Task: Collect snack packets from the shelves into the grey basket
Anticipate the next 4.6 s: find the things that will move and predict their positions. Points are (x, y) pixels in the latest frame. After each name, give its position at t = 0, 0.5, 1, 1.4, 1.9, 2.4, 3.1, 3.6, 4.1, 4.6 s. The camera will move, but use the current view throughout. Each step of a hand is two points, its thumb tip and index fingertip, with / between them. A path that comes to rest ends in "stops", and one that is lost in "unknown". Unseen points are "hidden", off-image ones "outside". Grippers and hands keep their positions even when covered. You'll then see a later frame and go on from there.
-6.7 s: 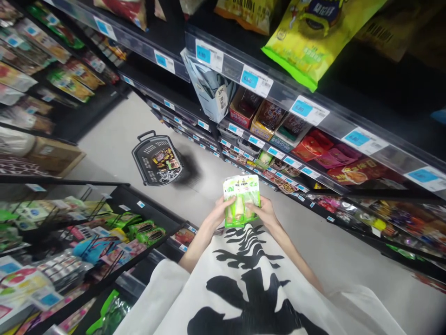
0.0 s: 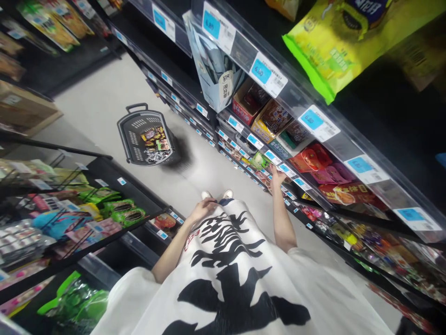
small black and white snack packets: (155, 155) (155, 155) (155, 155) (155, 155) (155, 155) (155, 155) (161, 153) (154, 148) (131, 141) (68, 127)
left hand: (215, 203)/(215, 201) (187, 205)/(188, 204) (154, 180)/(156, 181) (122, 168)/(127, 167) (148, 156)/(148, 154) (172, 157)/(166, 154) (170, 157)/(168, 155) (161, 155)/(160, 155) (137, 144)/(142, 146) (79, 125)/(94, 127)

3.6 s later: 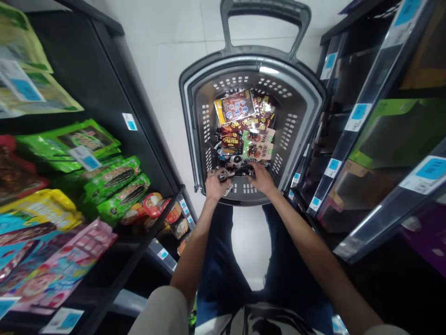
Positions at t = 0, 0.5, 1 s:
small black and white snack packets: (230, 172) (207, 210) hidden
left hand: (228, 179)/(226, 170) (211, 194)/(215, 177) unknown

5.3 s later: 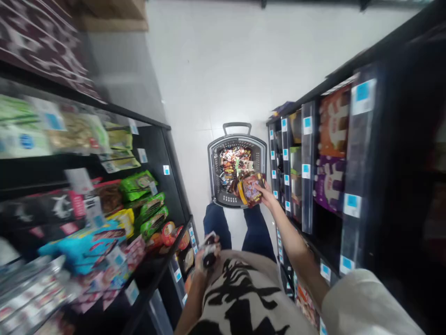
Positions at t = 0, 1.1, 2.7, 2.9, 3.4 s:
small black and white snack packets: (209, 252) outside hidden hidden hidden
brown snack packets with yellow edge: (250, 189) outside outside outside outside
left hand: (209, 240)/(217, 234) outside outside outside outside
right hand: (254, 186)/(258, 179) outside outside outside outside

